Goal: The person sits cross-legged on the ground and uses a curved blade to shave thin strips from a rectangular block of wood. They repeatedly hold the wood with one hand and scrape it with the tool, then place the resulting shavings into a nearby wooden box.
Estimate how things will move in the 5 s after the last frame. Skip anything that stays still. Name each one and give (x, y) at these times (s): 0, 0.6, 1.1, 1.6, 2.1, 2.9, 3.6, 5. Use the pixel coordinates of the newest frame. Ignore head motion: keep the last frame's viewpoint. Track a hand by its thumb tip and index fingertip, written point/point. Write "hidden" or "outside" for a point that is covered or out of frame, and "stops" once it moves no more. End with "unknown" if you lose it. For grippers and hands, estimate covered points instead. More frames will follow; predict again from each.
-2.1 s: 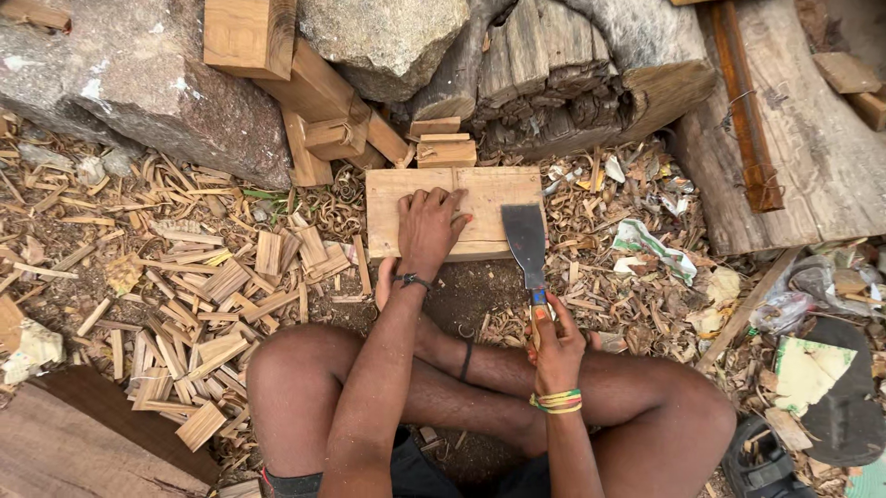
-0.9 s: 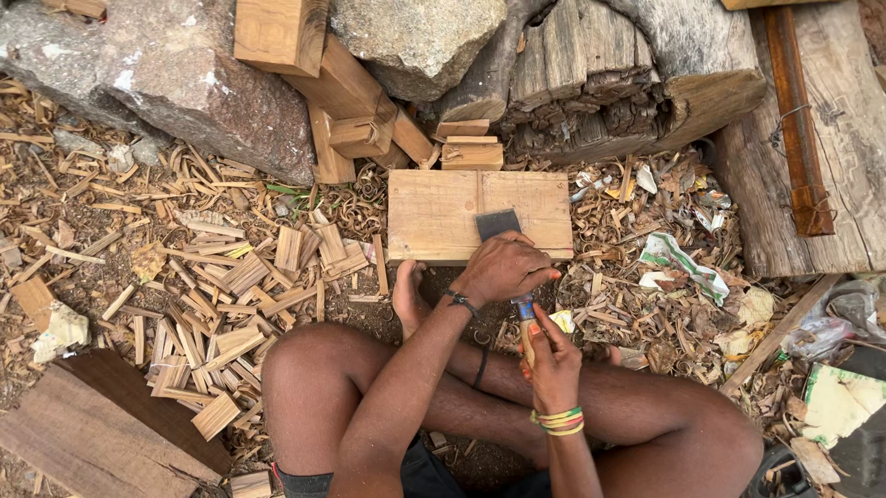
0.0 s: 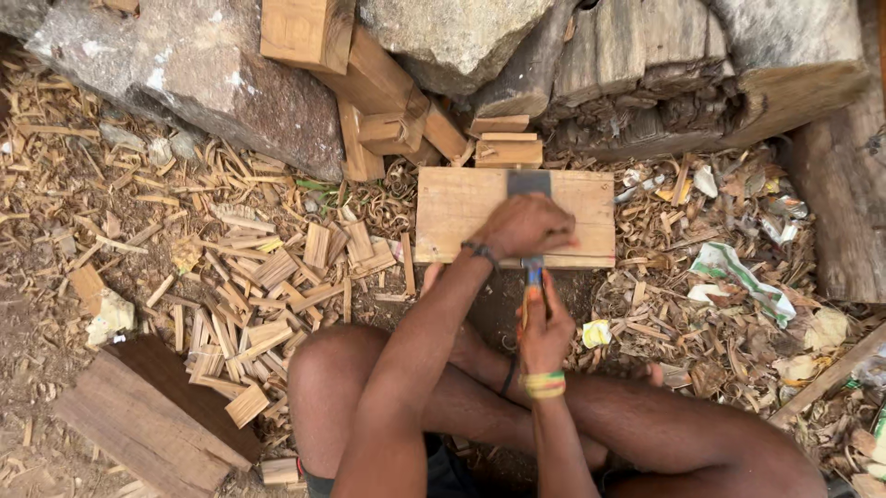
wide-blade chisel with wooden handle: (533, 252) (579, 280) (588, 302) (577, 300) (550, 308) (540, 267) (592, 277) (543, 282)
thin wooden strip: (513, 189) (513, 189) (513, 189) (519, 189) (518, 187) (518, 187) (518, 187) outside
left hand: (576, 247)/(559, 241) (546, 268)/(545, 236) (519, 239)/(514, 209) (545, 234)/(521, 175) (594, 304)/(599, 270) (581, 252)/(576, 244) (548, 253)/(529, 209) outside
right hand: (532, 301)/(544, 281) (582, 316)/(583, 292) (591, 349)/(603, 322) (583, 345)/(591, 321) (560, 351)/(566, 326) (546, 317)/(553, 293) (587, 316)/(593, 297) (537, 322)/(549, 307)

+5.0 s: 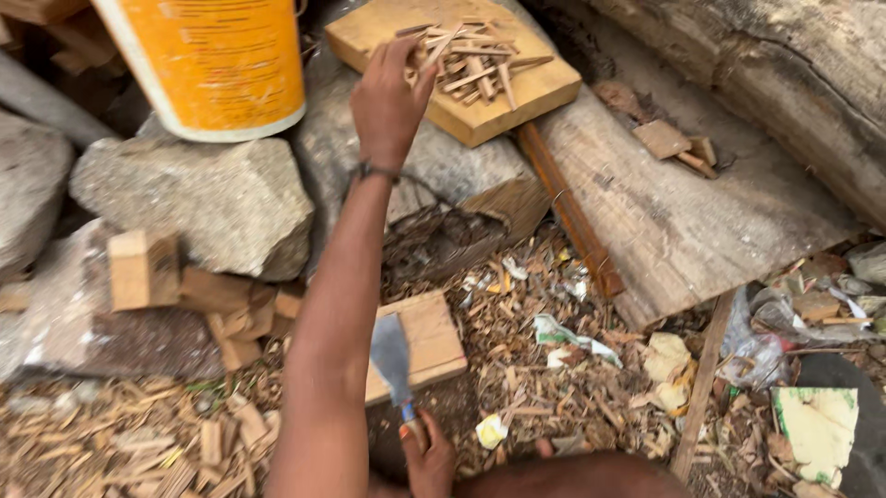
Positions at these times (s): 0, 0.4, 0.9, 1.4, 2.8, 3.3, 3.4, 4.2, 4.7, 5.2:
wide-blade chisel with wooden handle: (401, 390) (398, 381) (397, 377) (385, 372) (403, 378) (411, 377) (412, 379) (422, 382) stops
thin wooden strip: hidden hidden hidden hidden (190, 472) (338, 328) (344, 325) (359, 323) stops
left hand: (436, 69)/(413, 48) (367, 148)/(340, 120) outside outside (206, 461)/(187, 462) (345, 336)/(331, 336) (351, 331)/(335, 331) (363, 347)/(352, 332) stops
right hand: (404, 428)/(419, 409) (404, 417)/(412, 406) (406, 409)/(407, 415) (392, 402)/(396, 409) (407, 412)/(411, 413) (412, 418)/(418, 410) (412, 418)/(417, 413) (427, 421)/(429, 414) stops

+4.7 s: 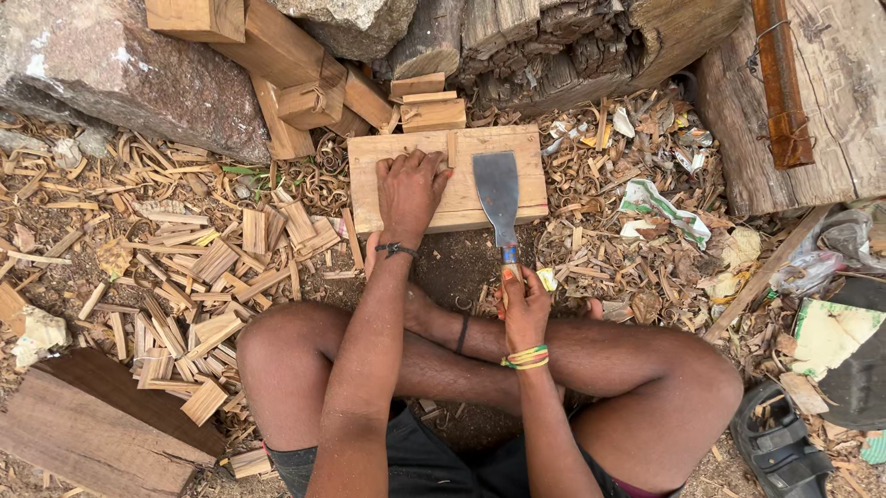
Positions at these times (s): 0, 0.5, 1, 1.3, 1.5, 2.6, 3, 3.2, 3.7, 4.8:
wide-blade chisel with wooden handle: (505, 234) (508, 236) (512, 239) (502, 250) (498, 243) (494, 242) (491, 242) (490, 240) (487, 231) (509, 209)
left hand: (451, 176)/(440, 154) (455, 174)/(442, 160) (472, 175)/(441, 136) (544, 248)/(541, 205) (545, 247)/(536, 224) (537, 235)/(522, 227) (534, 233)/(520, 224) (534, 231)/(518, 223) (529, 211)/(517, 210) (486, 193)/(479, 172)
right hand: (508, 273)/(506, 268) (510, 274)/(506, 269) (518, 277)/(513, 272) (512, 283)/(504, 278) (510, 283)/(501, 276) (507, 281)/(502, 277) (508, 281)/(503, 274) (507, 280)/(503, 271) (499, 274)/(489, 277) (523, 245)/(504, 249)

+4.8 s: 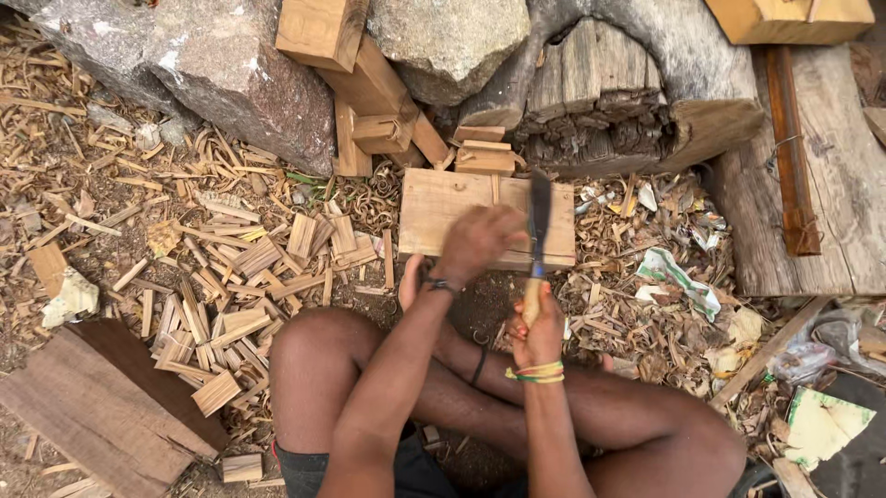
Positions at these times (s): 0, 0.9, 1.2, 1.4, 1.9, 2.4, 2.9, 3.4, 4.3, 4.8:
wide-blade chisel with wooden handle: (537, 252) (518, 279) (530, 283) (531, 281) (529, 281) (520, 282) (514, 279) (514, 275) (497, 273) (500, 271)
left hand: (520, 234)/(517, 215) (490, 218)/(490, 191) (490, 217)/(488, 198) (494, 218)/(490, 194) (485, 215)/(473, 197) (481, 212)/(476, 194) (482, 210)/(474, 198) (474, 210)/(454, 190) (446, 215)/(452, 185) (449, 194)/(444, 175)
right hand: (547, 286)/(528, 287) (525, 314)/(516, 314) (536, 318)/(525, 318) (536, 317)/(527, 314) (535, 316)/(525, 316) (529, 319)/(518, 314) (525, 318)/(516, 310) (526, 311)/(515, 307) (516, 307)/(501, 306) (517, 306)/(504, 301)

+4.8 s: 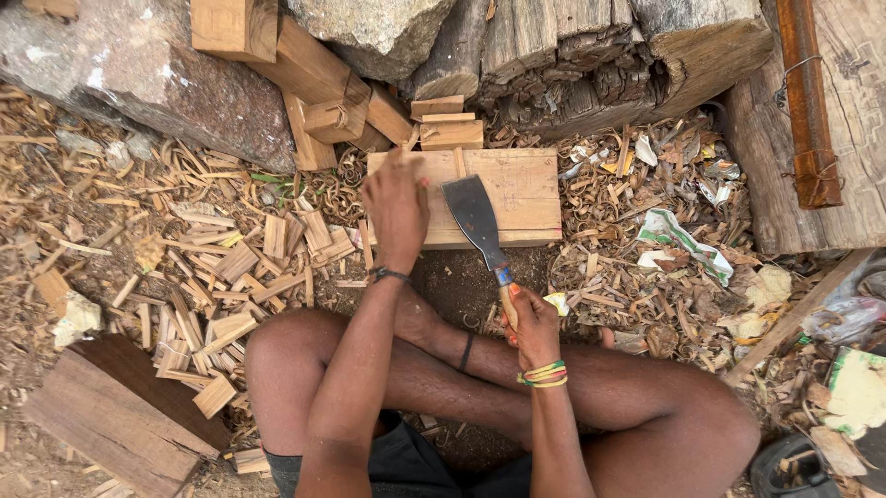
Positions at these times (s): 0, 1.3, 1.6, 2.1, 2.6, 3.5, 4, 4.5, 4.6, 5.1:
wide-blade chisel with wooden handle: (496, 256) (476, 226) (445, 235) (558, 242) (531, 276) (521, 269) (500, 268) (494, 264) (493, 263) (483, 251)
left hand: (428, 181)/(418, 162) (499, 204)/(515, 187) (453, 217)/(471, 188) (450, 210)/(435, 173) (459, 208)/(456, 183) (489, 214)/(472, 164) (541, 259)/(534, 252) (531, 243)/(524, 240) (530, 239)/(521, 242) (516, 229)/(515, 226)
right hand: (515, 292)/(504, 287) (486, 257)/(481, 276) (449, 262)/(439, 268) (563, 282)/(548, 286) (544, 314)/(533, 312) (535, 305)/(522, 310) (519, 306)/(505, 310) (511, 305)/(500, 308) (507, 303)/(497, 305) (495, 292)/(484, 297)

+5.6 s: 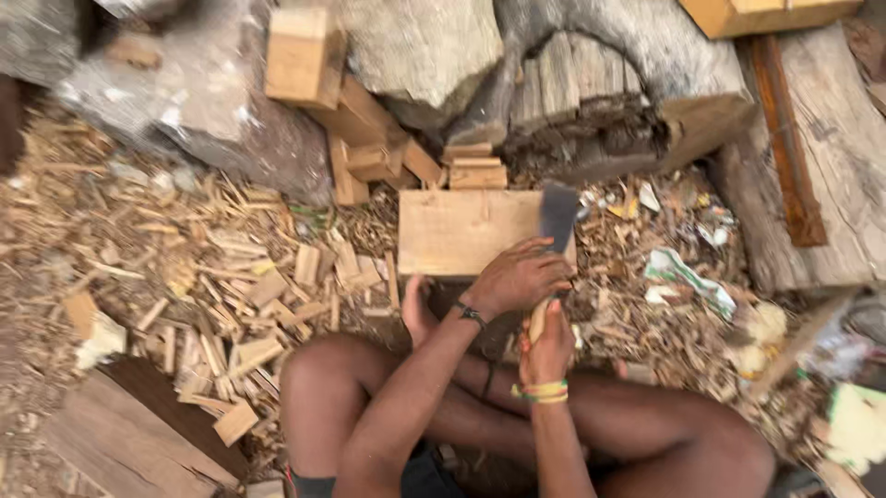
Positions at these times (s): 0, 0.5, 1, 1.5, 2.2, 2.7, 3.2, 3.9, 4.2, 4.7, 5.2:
wide-blade chisel with wooden handle: (548, 270) (530, 293) (531, 283) (528, 281) (511, 267) (546, 268) (541, 289) (548, 290) (543, 294) (535, 287) (535, 286)
left hand: (563, 291)/(564, 283) (569, 291)/(551, 286) (567, 278)/(552, 273) (563, 271)/(549, 265) (545, 256)/(537, 258) (513, 246)/(508, 219) (493, 235)/(488, 205) (541, 258)/(534, 202) (586, 299)/(574, 288) (579, 285)/(558, 281) (577, 284)/(555, 280)
right hand: (559, 304)/(539, 309) (551, 326)/(536, 333) (549, 317)/(537, 318) (542, 319)/(531, 325) (518, 302)/(508, 309) (548, 302)/(533, 310) (540, 324)/(533, 327) (561, 336)/(553, 324) (557, 336)/(544, 334) (552, 328)/(542, 323) (554, 328)/(547, 319)

